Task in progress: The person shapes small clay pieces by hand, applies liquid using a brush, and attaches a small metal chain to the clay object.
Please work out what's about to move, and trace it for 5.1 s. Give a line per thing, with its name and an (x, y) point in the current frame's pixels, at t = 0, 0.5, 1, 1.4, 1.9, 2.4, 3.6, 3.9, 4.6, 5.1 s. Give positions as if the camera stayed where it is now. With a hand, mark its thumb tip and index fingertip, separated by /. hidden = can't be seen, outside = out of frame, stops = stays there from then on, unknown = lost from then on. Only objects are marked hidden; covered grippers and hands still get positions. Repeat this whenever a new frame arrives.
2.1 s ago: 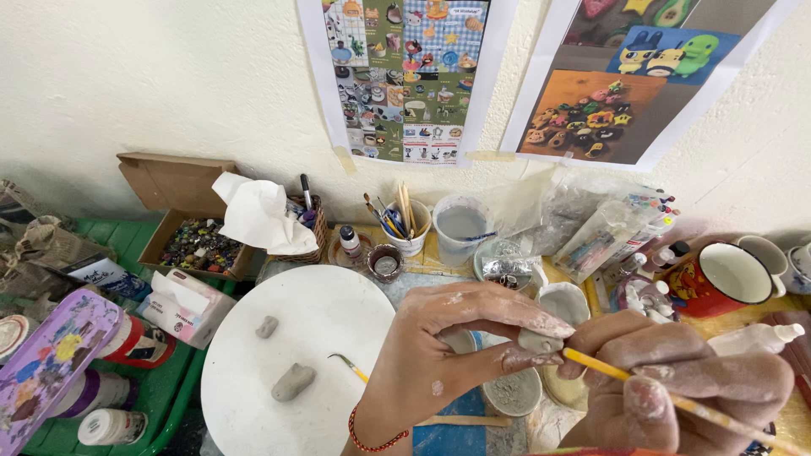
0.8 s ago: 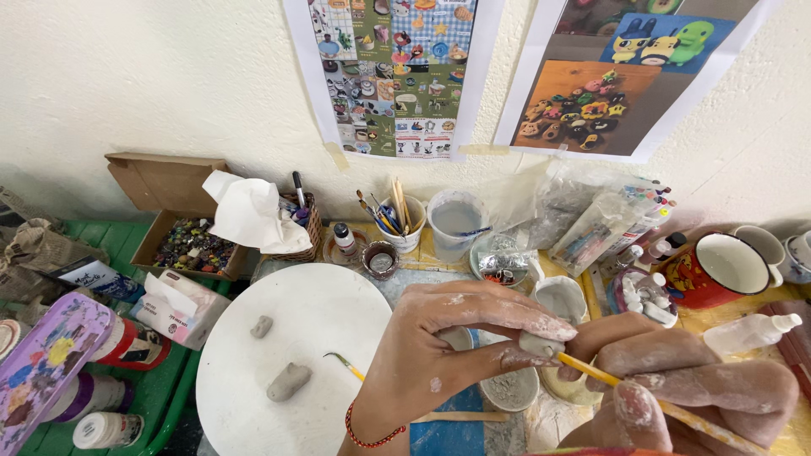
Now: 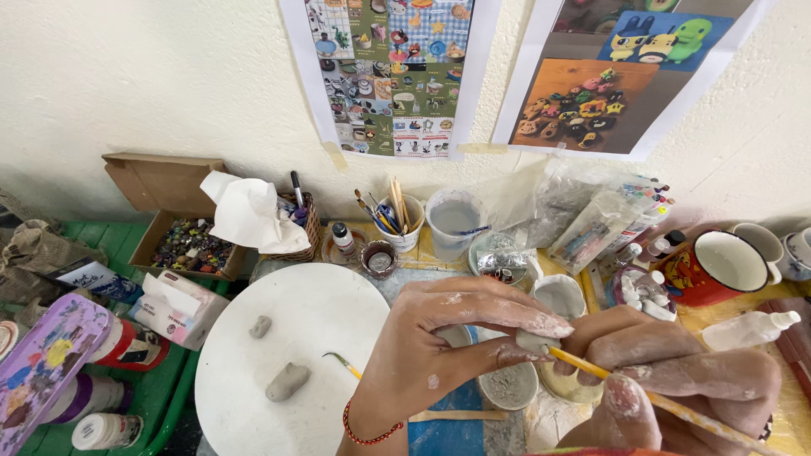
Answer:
small rounded grey clay piece: (536, 342) (537, 350) (546, 382) (545, 383) (547, 382) (552, 348) (550, 323) (553, 334) stops
thin yellow clay-smeared brush: (654, 398) (665, 398) (669, 419) (671, 420) (676, 417) (803, 431) (663, 364) (690, 367) (684, 411) (668, 410)
left hand: (528, 359)/(549, 322) (526, 364)/(548, 328) (525, 377)/(552, 370) (529, 379)/(553, 369) (531, 380)/(554, 371) (554, 366)/(559, 323) (536, 349)/(544, 298) (533, 352)/(533, 317) (531, 356)/(542, 313) (535, 351)/(545, 312)
right hand: (620, 358)/(680, 367) (631, 355)/(667, 381) (637, 400)/(674, 381) (626, 402)/(669, 391) (638, 399)/(676, 386) (770, 396)/(721, 350) (563, 337)/(634, 357) (619, 363)/(648, 358) (653, 372)/(673, 385) (646, 367)/(657, 380)

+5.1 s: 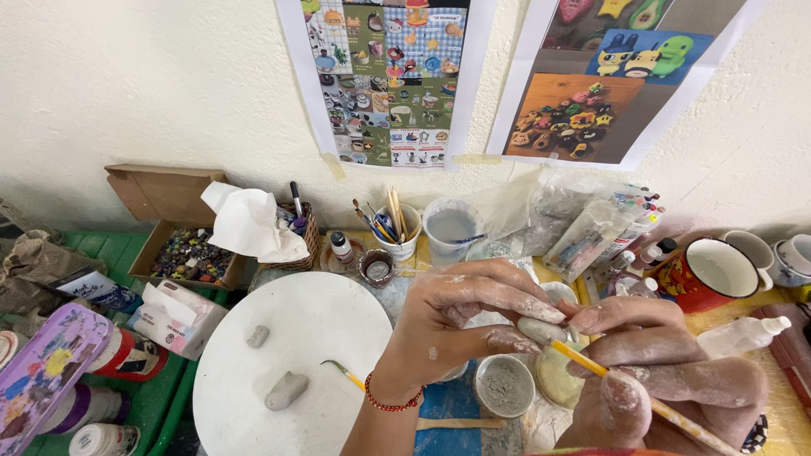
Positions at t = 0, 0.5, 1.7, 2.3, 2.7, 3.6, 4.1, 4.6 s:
right hand: (631, 362)/(643, 376) (637, 361)/(657, 371) (625, 351)/(647, 376) (623, 353)/(648, 380) (621, 352)/(645, 383) (620, 353)/(645, 385) (634, 341)/(657, 365) (631, 341)/(655, 364)

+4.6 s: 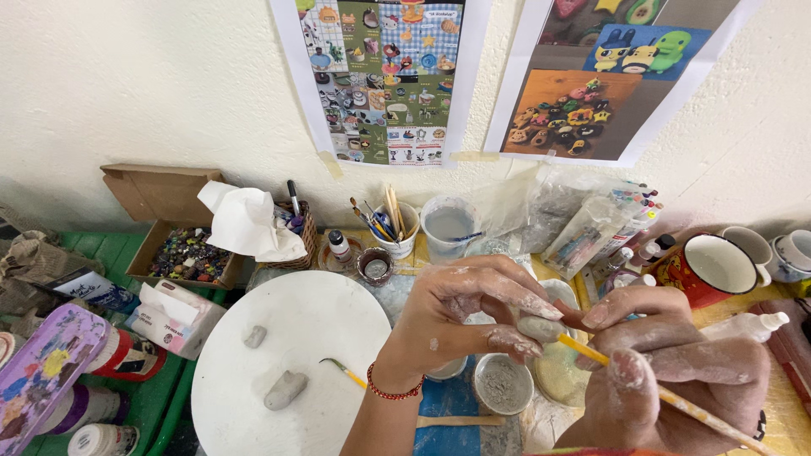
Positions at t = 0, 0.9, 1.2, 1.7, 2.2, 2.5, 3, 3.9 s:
small rounded grey clay piece: (541, 329) (537, 294) (546, 301) (532, 273) (343, 374) (278, 401) (306, 393) (370, 379)
thin yellow clay-smeared brush: (661, 393) (698, 313) (664, 299) (698, 282) (436, 335) (354, 352) (361, 370) (361, 370)
left hand: (525, 345)/(534, 301) (520, 315)/(531, 282) (525, 319)/(541, 283) (521, 297)/(528, 261) (358, 396)/(354, 363) (306, 428)/(289, 395) (329, 422)/(318, 401) (452, 402)/(453, 369)
right hand: (632, 339)/(656, 362) (654, 294)/(665, 303) (589, 295)/(641, 305) (706, 275)/(655, 258) (462, 297)/(466, 300) (343, 364)/(354, 349) (368, 377)/(364, 348) (464, 401)/(463, 375)

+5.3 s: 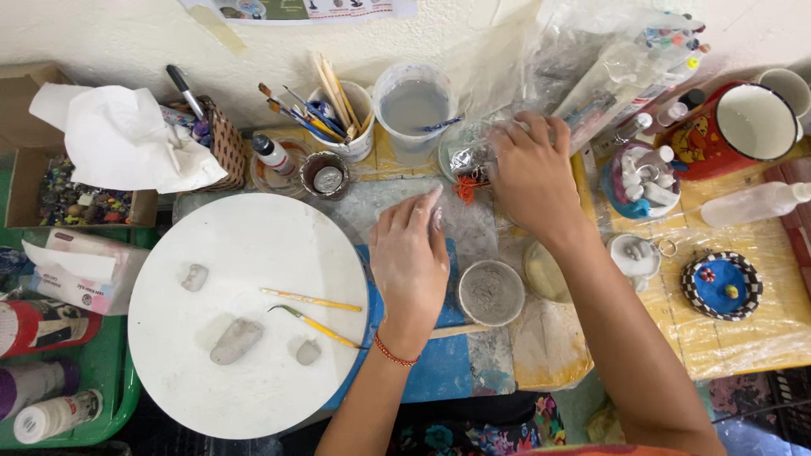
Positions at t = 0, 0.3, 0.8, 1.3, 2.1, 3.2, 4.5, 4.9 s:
left hand: (436, 220)/(435, 190) (437, 218)/(434, 189) (435, 216)/(433, 188) (436, 216)/(434, 188) (441, 217)/(439, 188) (421, 263)/(420, 210) (427, 254)/(424, 204) (429, 254)/(426, 204)
right hand: (494, 165)/(492, 133) (496, 160)/(496, 142) (500, 140)/(497, 136) (508, 123)/(524, 126) (521, 113)/(533, 103) (488, 153)/(499, 127) (487, 129)/(507, 87) (509, 115)/(517, 106)

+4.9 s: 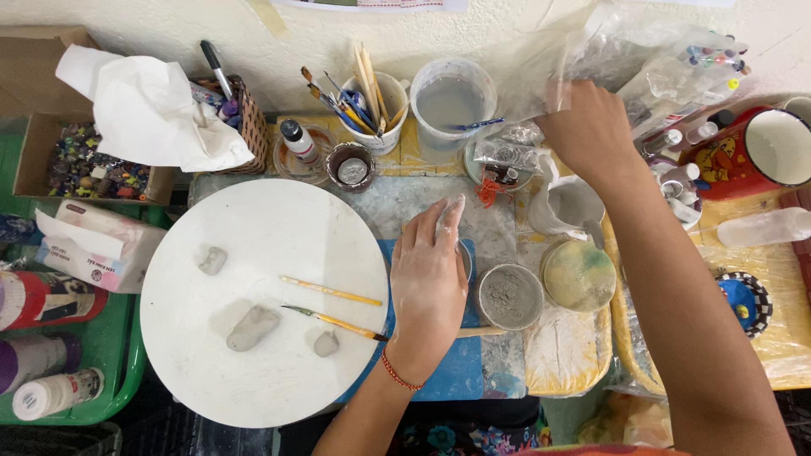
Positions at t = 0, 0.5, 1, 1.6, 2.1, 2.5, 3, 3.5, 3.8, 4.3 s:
empty clear plastic bag: (545, 76) (560, 76) (535, 83) (623, 121) (550, 225) (543, 249) (544, 251) (533, 237) (552, 215) (561, 202)
left hand: (455, 250)/(456, 200) (463, 244)/(459, 201) (465, 252)/(462, 205) (509, 253)/(450, 192) (473, 256)/(470, 229) (478, 257)/(483, 237) (480, 260)/(490, 239) (469, 243)/(463, 223) (454, 231)/(454, 212) (510, 248)/(498, 203)
right hand: (539, 114)/(547, 106) (542, 75)/(550, 58) (519, 112)/(513, 114) (638, 139)/(597, 114) (578, 253)/(536, 237) (564, 286)/(528, 268) (544, 291)/(522, 265) (521, 276)/(509, 251) (545, 253)/(535, 227) (560, 235)/(554, 211)

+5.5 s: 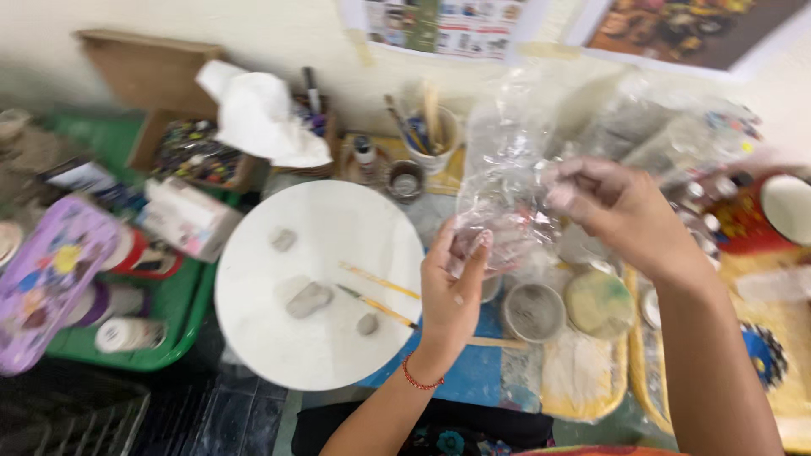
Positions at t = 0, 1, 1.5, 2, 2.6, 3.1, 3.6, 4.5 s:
empty clear plastic bag: (504, 184) (156, 113) (149, 145) stops
small metal chain: (568, 162) (568, 162) (568, 162) (568, 162) (568, 162) (549, 168) (573, 216) (479, 325)
left hand: (486, 240)/(487, 216) (145, 205)/(144, 175) (165, 175)/(137, 159) (313, 209)/(304, 146) (504, 232)/(495, 190) (499, 235)/(488, 195) (544, 256)/(535, 219) (473, 341)/(474, 327)
right hand: (563, 189)/(549, 193) (83, 138)/(82, 89) (107, 163)/(90, 133) (342, 185)/(317, 146) (554, 188)/(563, 184) (548, 180)/(555, 174) (593, 218)/(587, 215) (529, 326)/(521, 295)

